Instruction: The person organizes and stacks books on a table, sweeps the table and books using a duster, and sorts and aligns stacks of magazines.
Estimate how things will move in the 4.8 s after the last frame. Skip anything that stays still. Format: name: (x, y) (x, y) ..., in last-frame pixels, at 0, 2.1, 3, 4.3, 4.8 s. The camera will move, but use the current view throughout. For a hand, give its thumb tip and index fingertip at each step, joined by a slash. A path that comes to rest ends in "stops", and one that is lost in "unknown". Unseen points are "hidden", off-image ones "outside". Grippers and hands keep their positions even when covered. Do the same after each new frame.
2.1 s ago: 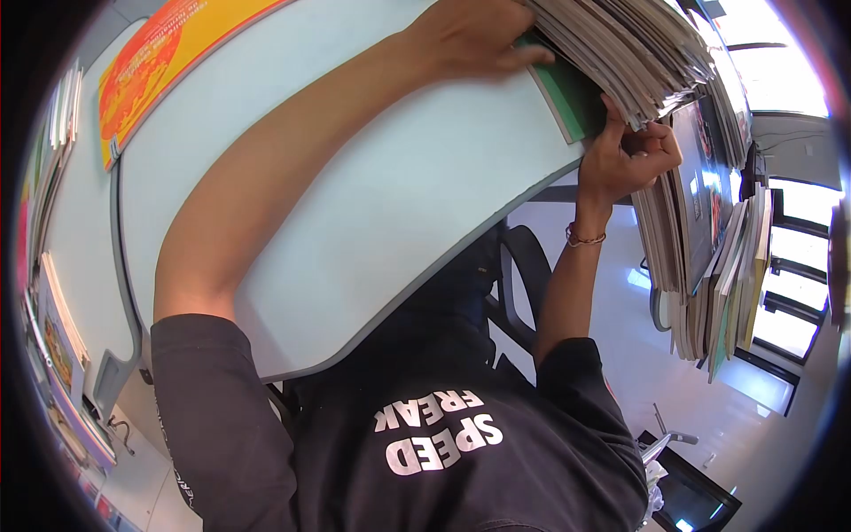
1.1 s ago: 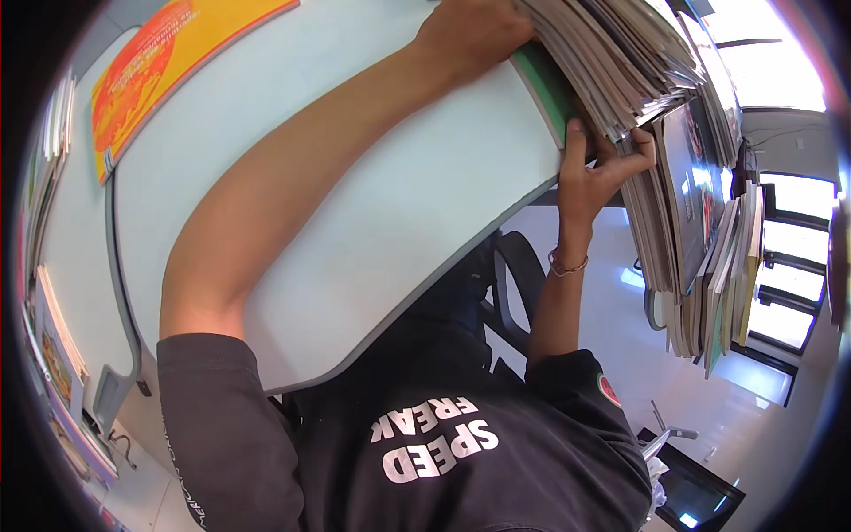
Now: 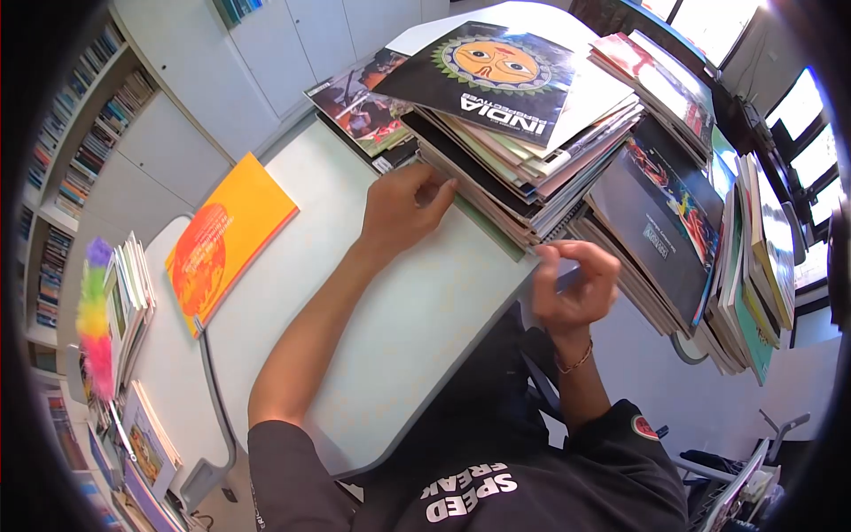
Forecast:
tall stack of magazines with sun-face India cover: (512, 126) (555, 127) (534, 116) (544, 123) (538, 127)
left hand: (442, 193)/(435, 188) (462, 48)/(459, 64) (538, 144)/(523, 107) (529, 141)/(529, 91) (507, 104)/(517, 86)

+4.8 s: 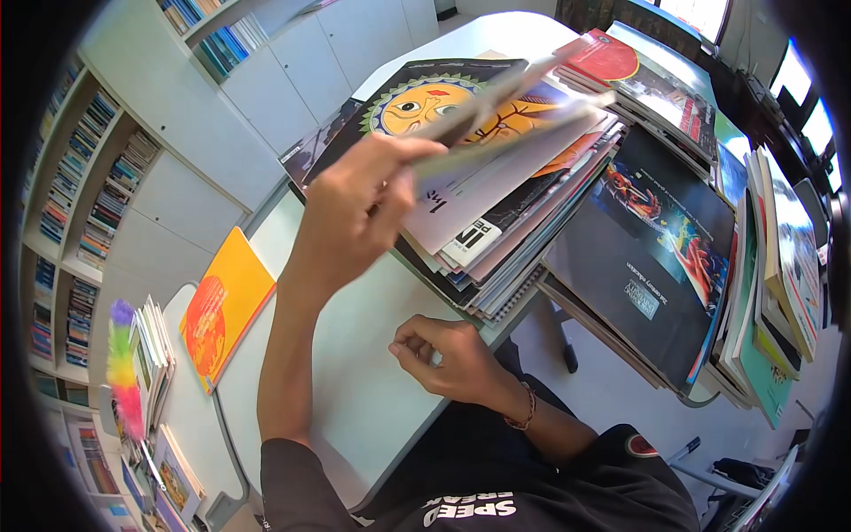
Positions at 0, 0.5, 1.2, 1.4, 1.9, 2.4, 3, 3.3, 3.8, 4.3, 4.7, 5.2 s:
tall stack of magazines with sun-face India cover: (485, 180) (483, 177) (473, 177) (471, 175) (471, 175) (468, 178) (459, 181) stops
left hand: (414, 183)/(429, 153) (439, 193)/(441, 164) (374, 205)/(378, 189) (344, 217)/(344, 207) (382, 252)/(365, 232) (382, 245)/(367, 223) (388, 258)/(384, 246) (396, 270)/(386, 258) (378, 262)/(369, 241) (343, 229)/(342, 214) (366, 230)/(365, 212) (383, 213)/(390, 201)
right hand: (400, 350)/(406, 347) (403, 351)/(407, 348) (401, 346)/(404, 343) (416, 347)/(419, 347) (490, 334)/(506, 325) (474, 330)/(473, 322) (476, 339)/(474, 321) (463, 345)/(468, 324) (472, 350)/(475, 330) (498, 335)/(532, 298) (488, 338)/(526, 297) (512, 336)/(526, 300)

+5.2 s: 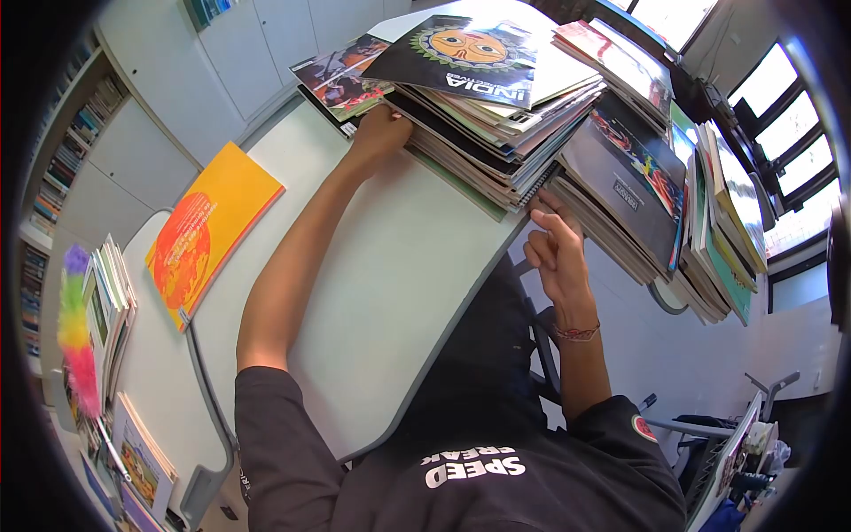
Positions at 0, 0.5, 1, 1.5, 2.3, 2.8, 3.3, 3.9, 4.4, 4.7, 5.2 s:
tall stack of magazines with sun-face India cover: (485, 104) (463, 120) (419, 159) (351, 256) (211, 404) (193, 420) (207, 395) (206, 446) (203, 431) (211, 432) (223, 451)
left hand: (405, 126)/(406, 121) (372, 142)/(375, 136) (332, 202)/(333, 191) (284, 301)/(285, 278) (162, 380)/(173, 365) (146, 393)/(155, 380) (157, 469)/(123, 434) (147, 460)/(139, 448) (206, 472)/(161, 447) (230, 478)/(171, 451) (210, 482)/(173, 453)
right hand: (538, 216)/(538, 197) (513, 249)/(512, 228) (502, 300)/(507, 278) (471, 393)/(480, 371) outside/(293, 518) outside/(282, 521) (304, 380)/(282, 340) (322, 408)/(297, 333) (313, 413)/(295, 345) (306, 416)/(286, 342) (293, 431)/(271, 359)

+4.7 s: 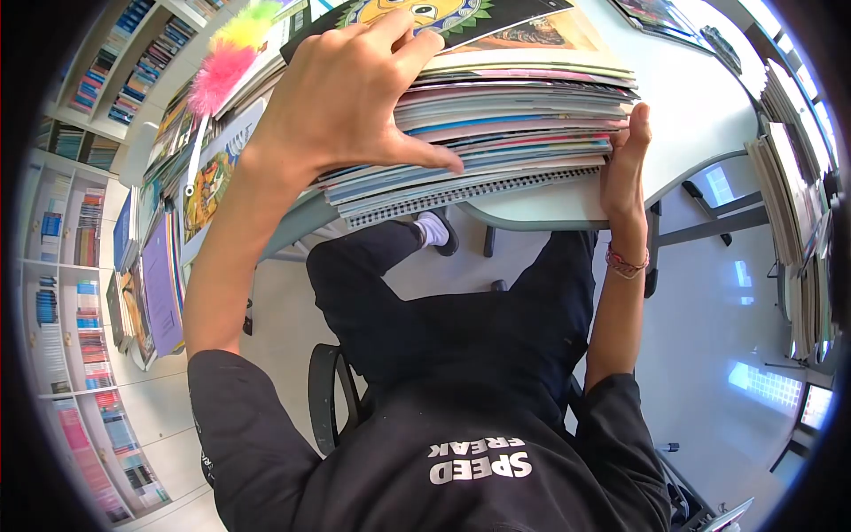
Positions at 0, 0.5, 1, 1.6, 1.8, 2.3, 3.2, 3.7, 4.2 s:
tall stack of magazines with sun-face India cover: (472, 93) (468, 118) (460, 114) (453, 74) (454, 71) (456, 78) (440, 84) (453, 102) (453, 102)
yellow book with orange globe: outside outside outside outside outside outside (482, 1) outside outside
left hand: (463, 142)/(436, 53) (452, 115)/(425, 64) (437, 86)/(422, 47) (428, 59)/(393, 11) (417, 54)/(395, 14) (469, 6)/outside outside/(418, 17) outside outside
right hand: (645, 106)/(586, 87) (607, 121)/(586, 80) (586, 130)/(581, 85) (640, 111)/(579, 91) (634, 108)/(574, 93) (626, 113)/(575, 95) (537, 9)/(562, 13) outside outside

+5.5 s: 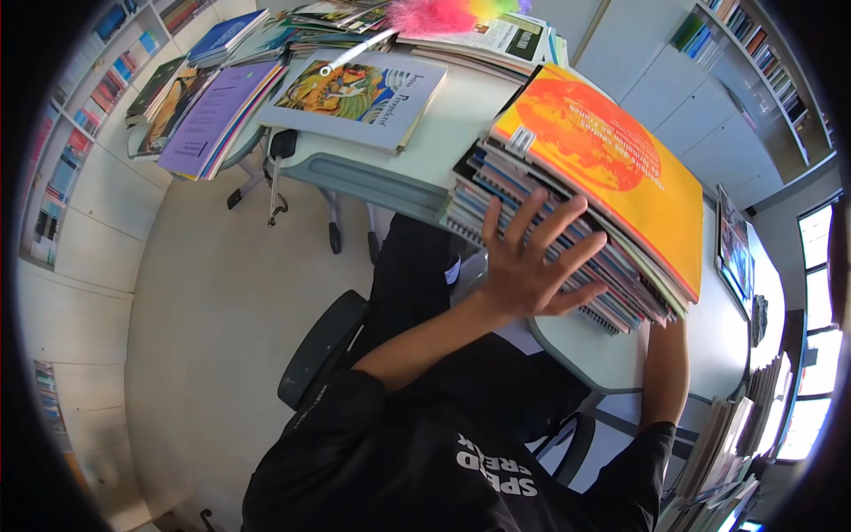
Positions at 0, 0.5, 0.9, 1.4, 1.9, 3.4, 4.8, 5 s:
tall stack of magazines with sun-face India cover: (572, 219) (560, 185) (549, 158) (578, 201) (574, 191) (578, 196) (554, 220) (545, 212)
yellow book with orange globe: (612, 166) (594, 129) (569, 100) (618, 151) (619, 152) (627, 181) (595, 206) (592, 202)
left hand: (602, 284)/(595, 231) (598, 236)/(577, 170) (573, 233)/(561, 146) (602, 298)/(604, 219) (593, 297)/(602, 226) (506, 129)/(486, 91) (410, 245)/(439, 197) (408, 238)/(435, 192)
right hand: (681, 273)/(666, 225) (676, 200)/(648, 163) (664, 162)/(626, 129) (689, 204)/(675, 167) (670, 181)/(694, 166) (714, 271)/(675, 238) (588, 309)/(668, 273) (609, 327)/(661, 258)

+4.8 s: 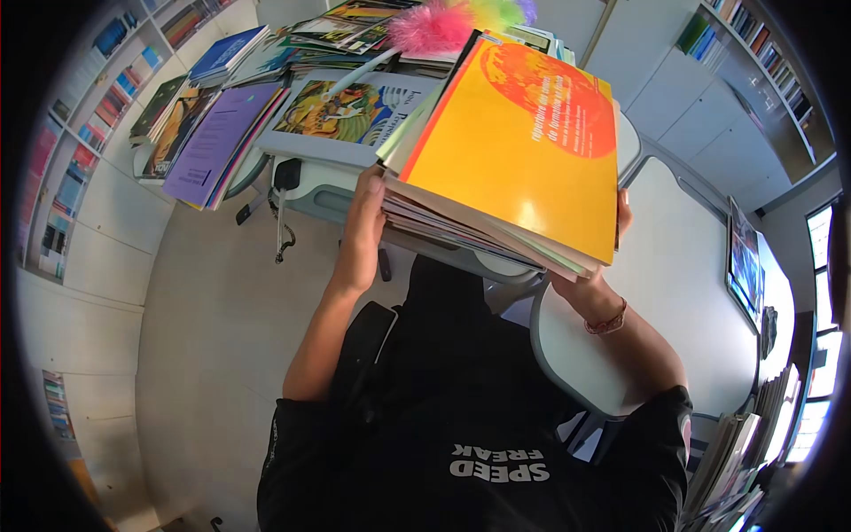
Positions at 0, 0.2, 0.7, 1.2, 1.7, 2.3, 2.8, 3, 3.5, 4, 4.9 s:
tall stack of magazines with sun-face India cover: (503, 180) (494, 175) (499, 174) (495, 169) (502, 139) stops
yellow book with orange globe: (521, 146) (518, 145) (515, 144) (518, 144) (527, 120) stops
small pile of magazines with colorful photo cover: (745, 262) (745, 262) (745, 262) (745, 262) (745, 262) (745, 262) (745, 263) (745, 262) (747, 263) (748, 263) (727, 247)
left hand: (371, 182)/(397, 159) (371, 180)/(393, 157) (384, 186)/(399, 164) (391, 187)/(390, 159) (619, 338)/(636, 316) (634, 303)/(641, 261) (666, 285)/(666, 254) (688, 289)/(693, 264) (704, 273)/(703, 250) (720, 238)/(708, 242) (721, 254)/(711, 234)
right hand: (540, 239)/(605, 191) (560, 247)/(598, 184) (565, 237)/(603, 184) (592, 221)/(590, 176) (638, 269)/(642, 228) (669, 287)/(685, 247) (714, 247)/(721, 246) (716, 246)/(722, 243) (717, 259)/(719, 258) (708, 257)/(713, 254) (750, 265)/(745, 286)

